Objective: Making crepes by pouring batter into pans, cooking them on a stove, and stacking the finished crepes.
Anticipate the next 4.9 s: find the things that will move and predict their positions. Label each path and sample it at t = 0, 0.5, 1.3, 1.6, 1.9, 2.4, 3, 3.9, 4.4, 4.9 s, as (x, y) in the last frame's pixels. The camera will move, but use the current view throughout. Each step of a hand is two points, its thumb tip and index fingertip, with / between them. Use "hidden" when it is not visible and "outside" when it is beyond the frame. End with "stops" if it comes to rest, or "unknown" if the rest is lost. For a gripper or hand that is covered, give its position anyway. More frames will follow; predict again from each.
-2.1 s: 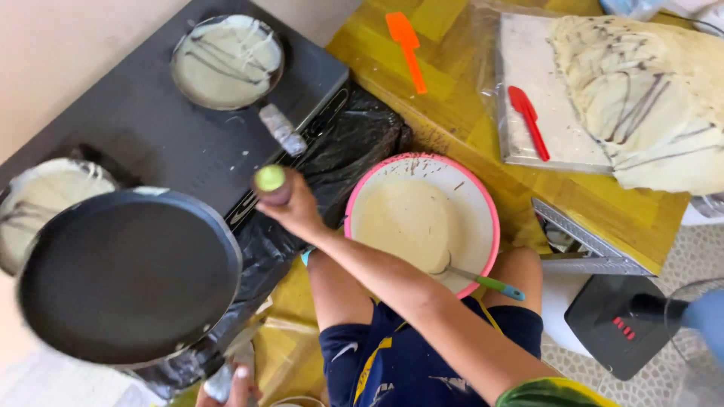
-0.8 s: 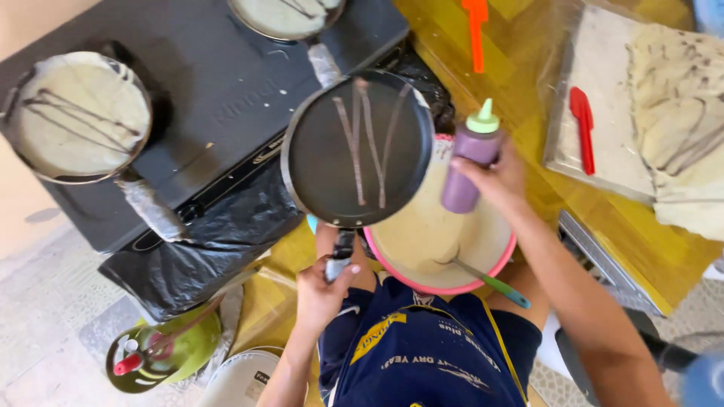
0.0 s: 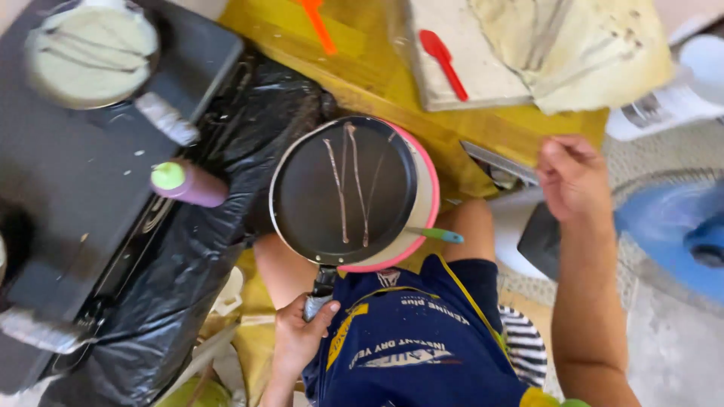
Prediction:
black crepe pan with wrapped handle: (343, 190) (438, 204) (459, 199) (365, 167) (314, 183) (331, 182) (307, 158) (373, 170) (390, 164) (387, 162)
metal ladle with green handle: (428, 232) (428, 232) (428, 232) (428, 232) (414, 227) (432, 206) (383, 158) (411, 161) (449, 152) (426, 156)
left hand: (333, 303)/(322, 318) (390, 291)/(377, 299) (403, 273)/(390, 277) (341, 260)/(324, 276) (307, 268)/(294, 283) (303, 252)/(282, 261) (299, 220)/(301, 239) (358, 212)/(358, 232) (365, 242)/(359, 254) (362, 240)/(359, 252)
right hand: (536, 154)/(546, 151) (523, 317)/(538, 311) (534, 344)/(534, 352) (506, 275)/(516, 265) (434, 230)/(434, 224) (485, 211)/(485, 203) (449, 188)/(438, 168) (459, 197)/(458, 176) (488, 197)/(489, 174) (467, 196)/(471, 173)

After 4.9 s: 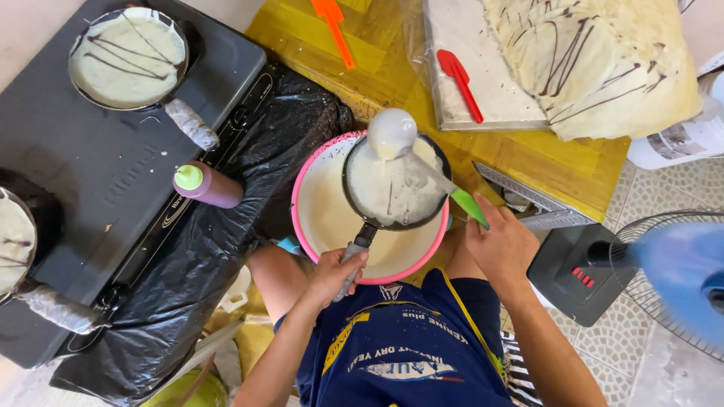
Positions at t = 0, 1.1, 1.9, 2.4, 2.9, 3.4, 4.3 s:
black crepe pan with wrapped handle: (396, 181) (355, 189) (31, 206) outside stops
black crepe pan with wrapped handle: (14, 243) (14, 243) outside (405, 110) (586, 56) (597, 16) (128, 290)
metal ladle with green handle: (436, 176) (403, 252) (419, 253) stops
left hand: (366, 254)/(362, 265) (334, 259)/(320, 266) (114, 269)/(132, 273) (49, 324)/(50, 314) unknown
right hand: (472, 220)/(478, 198) (388, 260)/(392, 240) (35, 228)/(26, 244) (462, 208)/(435, 191) (587, 154)/(617, 117) (598, 129)/(627, 90) (203, 203)/(221, 162)

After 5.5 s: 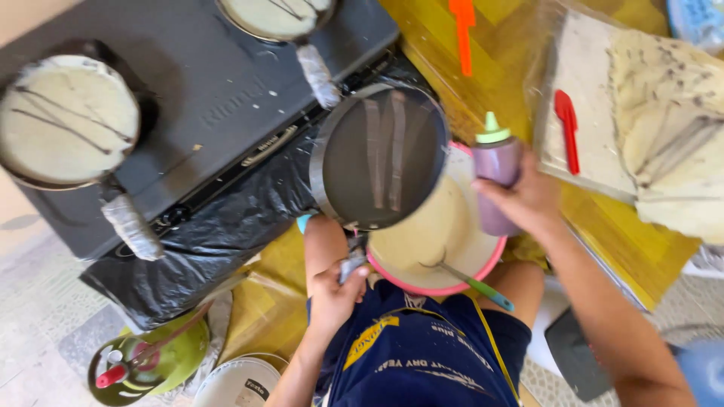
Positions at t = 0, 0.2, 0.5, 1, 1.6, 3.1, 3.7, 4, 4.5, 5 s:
black crepe pan with wrapped handle: (379, 156) (170, 159) (213, 181) (408, 202) (429, 191) (479, 213) (490, 208) (448, 191) (454, 219) (449, 197)
squeeze bottle with green cap: (497, 179) (344, 157) (326, 156) (298, 154) stops
metal ladle with green handle: (466, 278) (466, 278) (470, 270) (476, 257) (502, 233) (507, 216) (544, 219) (536, 235) (464, 270) (471, 277)
left hand: (363, 269)/(358, 277) (278, 281)/(279, 292) (285, 297)/(275, 315) (368, 265)/(348, 277) (382, 241)/(371, 257) (429, 261)/(414, 273) (430, 269)/(422, 283) (400, 257)/(384, 260) (376, 254)/(369, 251) (384, 247)/(367, 251)
right hand: (469, 186)/(503, 145) (330, 180)/(352, 138) (333, 201)/(343, 166) (505, 270)/(505, 269) (552, 274)/(549, 253) (533, 268)/(539, 244) (570, 279)/(581, 256) (566, 292)/(568, 273) (485, 290)/(482, 282) (480, 262)/(483, 240)

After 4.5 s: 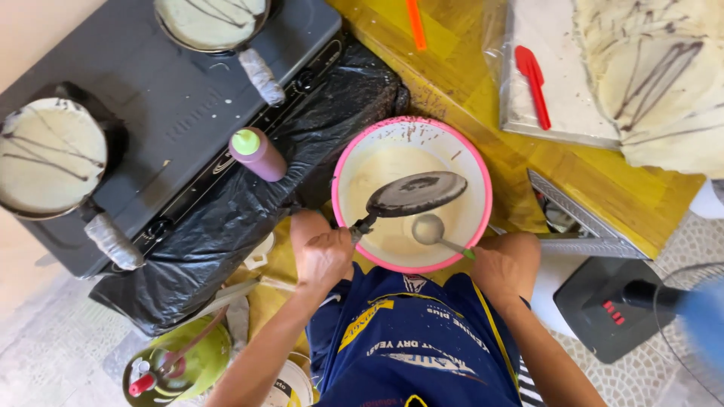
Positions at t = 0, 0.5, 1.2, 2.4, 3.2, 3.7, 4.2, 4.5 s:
black crepe pan with wrapped handle: (416, 193) (411, 172) outside (223, 18) stops
black crepe pan with wrapped handle: (213, 18) (213, 18) outside (697, 86) (153, 187) (255, 197) (438, 196) (426, 187)
squeeze bottle with green cap: (258, 155) (258, 155) (258, 155) (258, 155) (258, 155) (346, 191) (502, 233) (509, 226)
left hand: (345, 238)/(340, 237) (359, 231)/(343, 238) (277, 76)/(291, 95) (344, 201)/(366, 212) (277, 297)/(261, 286) (279, 293)/(278, 312) (405, 266)/(397, 275) (396, 261)/(389, 276)
right hand: (475, 262)/(472, 255) (458, 233)/(461, 212) (374, 29)/(353, 37) (665, 192)/(697, 167) (304, 189)/(318, 173) (321, 213)/(351, 166) (473, 240)/(495, 217) (472, 234)/(503, 210)

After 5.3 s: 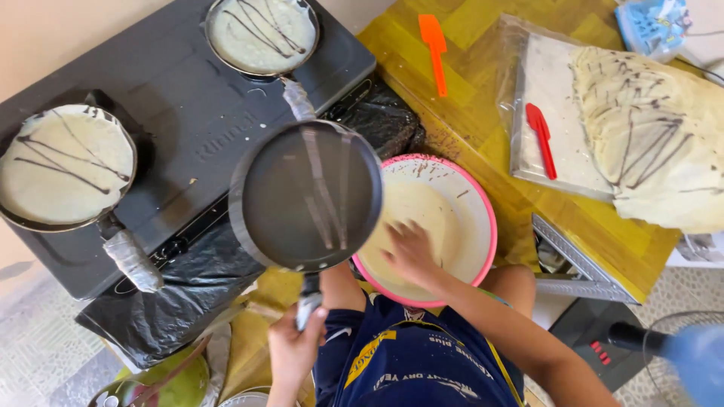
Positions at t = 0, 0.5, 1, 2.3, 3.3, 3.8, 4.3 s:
black crepe pan with wrapped handle: (308, 196) (407, 213) (417, 206) (470, 208) (467, 207) (454, 221) (443, 210)
squeeze bottle with green cap: (377, 205) (294, 171) stops
metal ladle with green handle: (479, 273) (483, 262) (492, 243) (503, 214) (534, 219) (466, 276) (470, 283)
left hand: (319, 311)/(319, 323) (370, 275)/(346, 280) (382, 257)/(371, 272) (438, 241)/(429, 262) (422, 271)/(412, 281) (374, 264)/(372, 252) (380, 271)/(373, 266)
right hand: (383, 252)/(386, 230) (515, 276)/(514, 276) (547, 278)/(543, 258) (544, 269)/(547, 243) (567, 277)/(577, 252) (487, 292)/(484, 282) (476, 298)/(487, 281)

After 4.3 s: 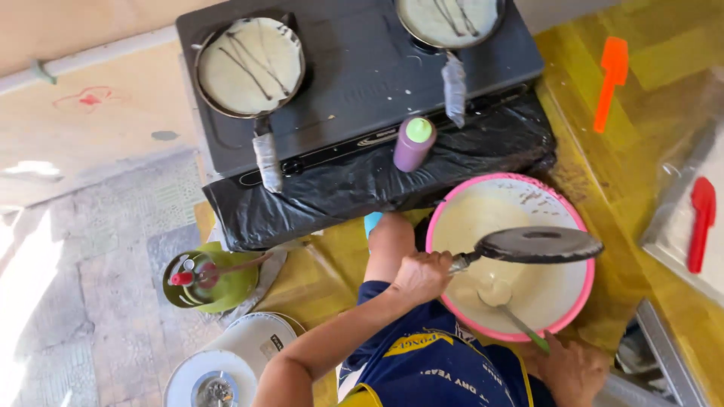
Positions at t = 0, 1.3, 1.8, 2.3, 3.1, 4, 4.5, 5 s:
crepe with chocolate stripes: (250, 67) (588, 184) hidden hidden outside outside outside outside
left hand: (444, 271)/(440, 264) (254, 135)/(276, 146) unknown
right hand: (526, 345)/(545, 336) (616, 323)/(590, 298) outside outside outside outside outside outside

